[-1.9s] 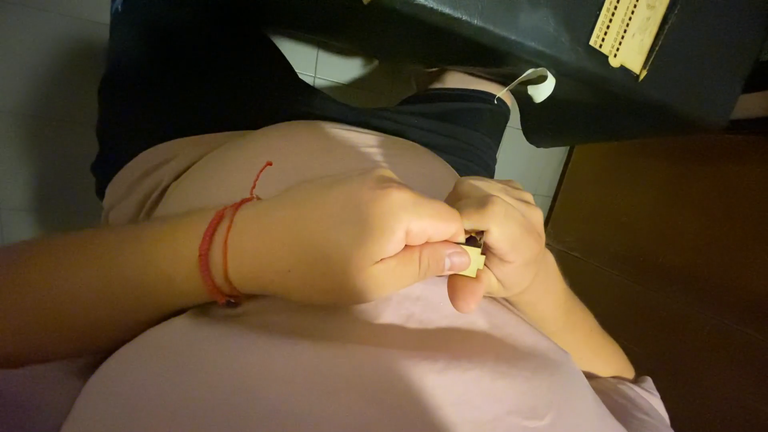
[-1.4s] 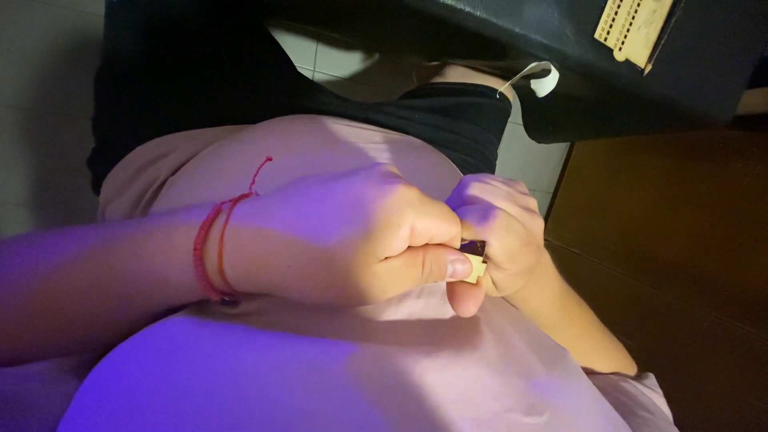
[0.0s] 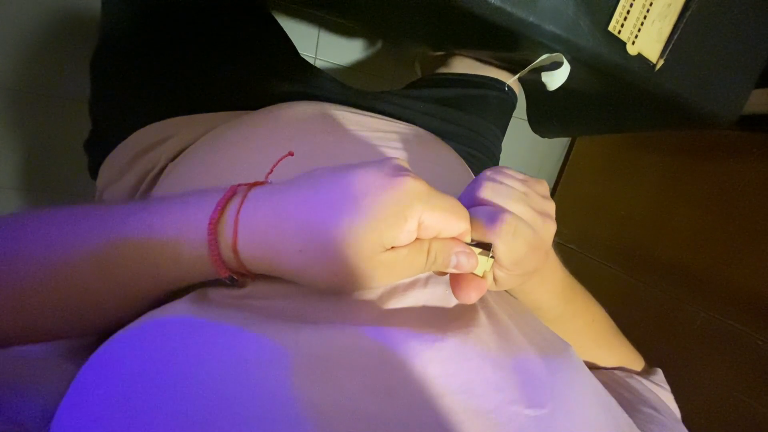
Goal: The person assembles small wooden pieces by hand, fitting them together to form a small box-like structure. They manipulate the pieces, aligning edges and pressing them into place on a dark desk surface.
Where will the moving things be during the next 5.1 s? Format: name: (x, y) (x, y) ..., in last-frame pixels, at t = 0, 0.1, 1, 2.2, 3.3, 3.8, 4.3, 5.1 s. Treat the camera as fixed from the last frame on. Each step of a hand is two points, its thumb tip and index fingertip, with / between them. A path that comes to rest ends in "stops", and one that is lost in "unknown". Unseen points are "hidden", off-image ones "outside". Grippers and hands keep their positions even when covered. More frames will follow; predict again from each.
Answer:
small notched wooden piece: (479, 259) (479, 251) (471, 246) (464, 252) (468, 247) (469, 224) (472, 209) (432, 213)
yellow craft knife: (490, 246) (491, 237) hidden hidden (485, 205) (494, 199) (492, 183) (474, 214)
left hand: (469, 259)/(463, 304) (474, 253)/(461, 300) (461, 246)/(407, 257) (458, 259)/(407, 270) (460, 253)/(417, 263) (466, 227)/(409, 239) (464, 206)/(413, 232) (466, 251)/(382, 215)
right hand: (471, 294)/(467, 227) (477, 287)/(464, 224) (492, 242)/(462, 224) (484, 240)/(459, 228) (479, 258)/(456, 219) (523, 215)/(492, 203) (501, 235)/(477, 204) (470, 234)/(441, 211)

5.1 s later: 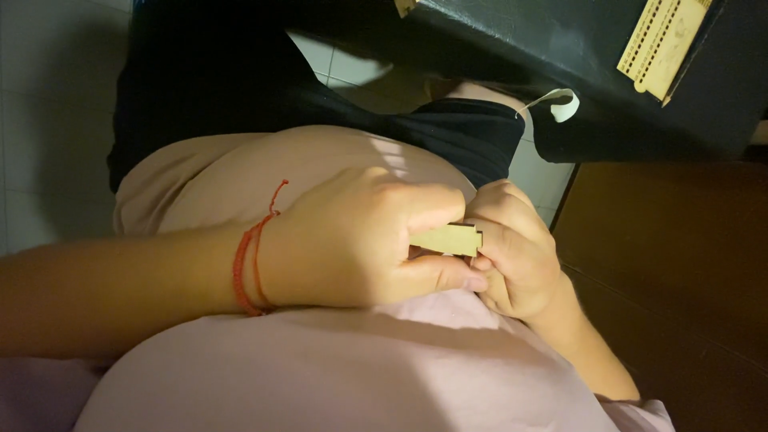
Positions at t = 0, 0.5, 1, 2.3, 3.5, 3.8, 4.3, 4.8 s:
small notched wooden piece: (446, 240) (444, 244) (445, 245) (459, 255) outside outside outside outside
yellow craft knife: (486, 241) (474, 259) (473, 261) (471, 269) hidden outside outside outside
right hand: (482, 261)/(453, 236) (481, 269)/(456, 241) (480, 268)/(455, 240) (476, 278)/(452, 248) unknown

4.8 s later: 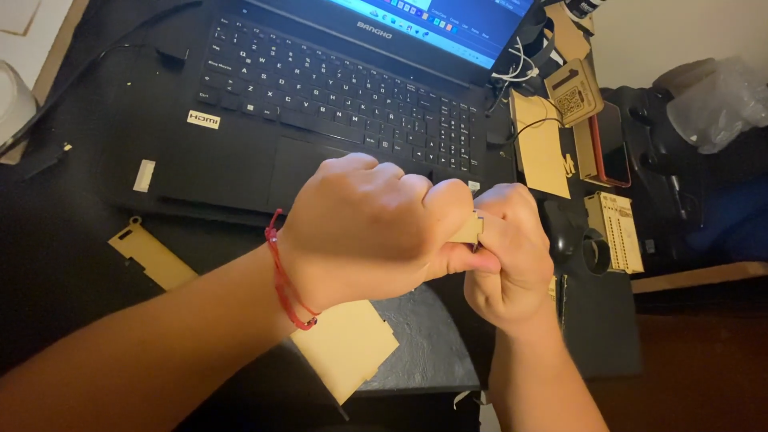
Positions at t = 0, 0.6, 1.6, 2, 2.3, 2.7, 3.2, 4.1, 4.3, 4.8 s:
small notched wooden piece: (468, 228) (448, 207) (463, 237) (456, 233) (458, 242) (460, 246) (460, 247) (465, 257) stops
yellow craft knife: (476, 244) (490, 237) (488, 245) (470, 255) (470, 257) (465, 265) (466, 270) (470, 272) (469, 271) (472, 263)
left hand: (500, 262)/(415, 225) (483, 261)/(422, 198) (425, 252)/(434, 228) (484, 299)/(420, 218) (486, 283)/(422, 221) (485, 288)/(418, 229) (486, 291)/(414, 232) (490, 300)/(413, 241) (489, 295)/(413, 243) (493, 279)/(422, 236)
right hand: (483, 260)/(450, 223) (499, 248)/(467, 221) (475, 260)/(463, 222) (477, 267)/(448, 236) (477, 274)/(440, 238) (475, 272)/(439, 243) (475, 279)/(444, 249) (478, 286)/(446, 246) (479, 286)/(447, 252) (481, 277)/(445, 243)

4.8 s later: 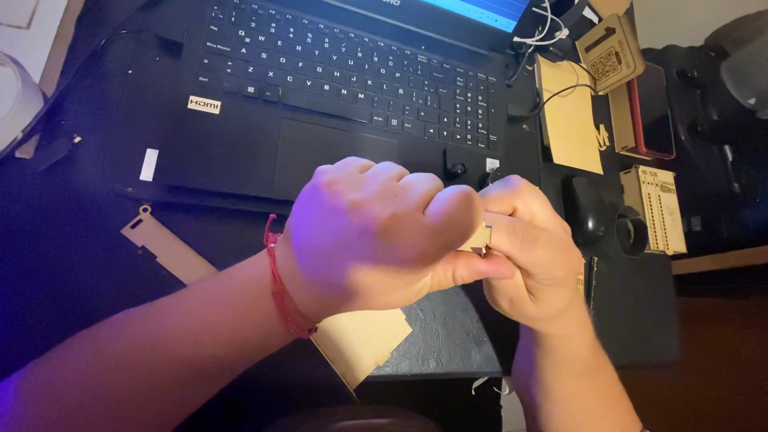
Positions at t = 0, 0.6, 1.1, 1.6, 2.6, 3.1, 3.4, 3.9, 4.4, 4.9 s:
small notched wooden piece: (478, 239) (466, 211) (477, 214) (465, 214) (477, 224) (481, 223) stops
yellow craft knife: (485, 250) (484, 235) (508, 218) (491, 229) (488, 236) hidden hidden hidden hidden hidden
left hand: (506, 268)/(428, 222) (502, 273)/(425, 201) (455, 231)/(429, 213) (499, 262)/(430, 204) (497, 239)/(436, 200) (491, 242)/(436, 212) (470, 233)/(433, 219) (504, 248)/(441, 209) (497, 247)/(447, 205) (493, 237)/(438, 210)
right hand: (493, 265)/(456, 228) (495, 252)/(454, 210) (512, 232)/(486, 205) (497, 266)/(484, 243) (485, 240)/(456, 220) (484, 241)/(467, 237) (476, 237)/(474, 243) (484, 249)/(468, 235) (483, 247)/(467, 235) (478, 237)/(461, 242)

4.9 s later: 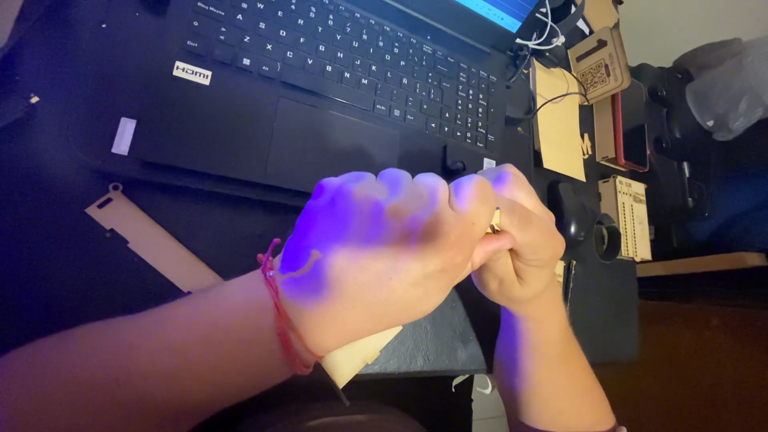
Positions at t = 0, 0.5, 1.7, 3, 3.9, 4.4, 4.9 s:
small notched wooden piece: (494, 220) (485, 220) (491, 235) (482, 233) (480, 224) (474, 225) (465, 257)
yellow craft knife: hidden (510, 230) hidden hidden hidden (538, 224) (512, 219)
left hand: (501, 239)/(449, 209) (503, 270)/(444, 209) (491, 253)/(443, 224) (493, 277)/(444, 218) (509, 272)/(448, 229) (457, 267)/(456, 281) (441, 278)/(444, 305)
right hand: (490, 239)/(464, 243) (532, 240)/(502, 211) (497, 240)/(474, 219) (505, 245)/(487, 225) (516, 247)/(491, 229) (531, 226)/(515, 201) (490, 217)/(479, 239)

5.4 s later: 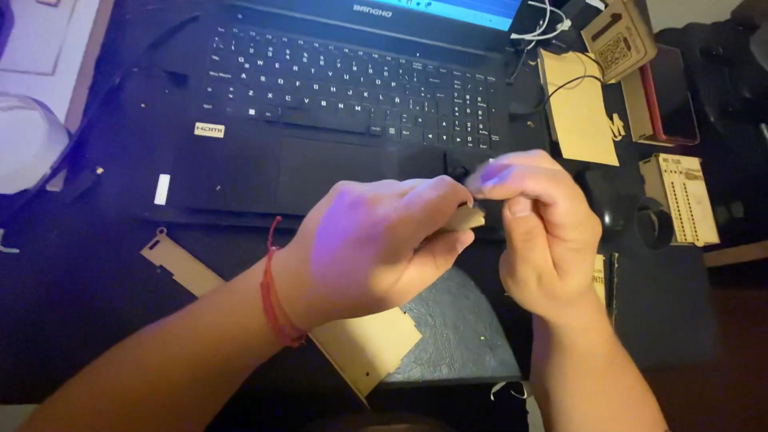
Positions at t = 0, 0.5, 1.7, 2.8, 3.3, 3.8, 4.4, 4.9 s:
small notched wooden piece: (463, 218) (473, 268) (476, 280) (471, 280) (469, 281) (477, 281) (467, 272) (474, 254)
yellow craft knife: (499, 231) (491, 243) (485, 259) (487, 262) (489, 265) (487, 269) (484, 243) (481, 221)
left hand: (454, 232)/(443, 222) (434, 269)/(401, 277) (450, 291)/(386, 289) (443, 294)/(383, 291) (452, 289)/(386, 296) (452, 289)/(454, 285) (445, 283)/(386, 281) (436, 262)/(398, 257)
right hand: (518, 198)/(489, 192) (468, 321)/(475, 241) (467, 324)/(457, 245) (454, 294)/(459, 251) (457, 265)/(465, 249) (455, 272)/(464, 251) (465, 311)/(460, 246) (466, 315)/(473, 226)

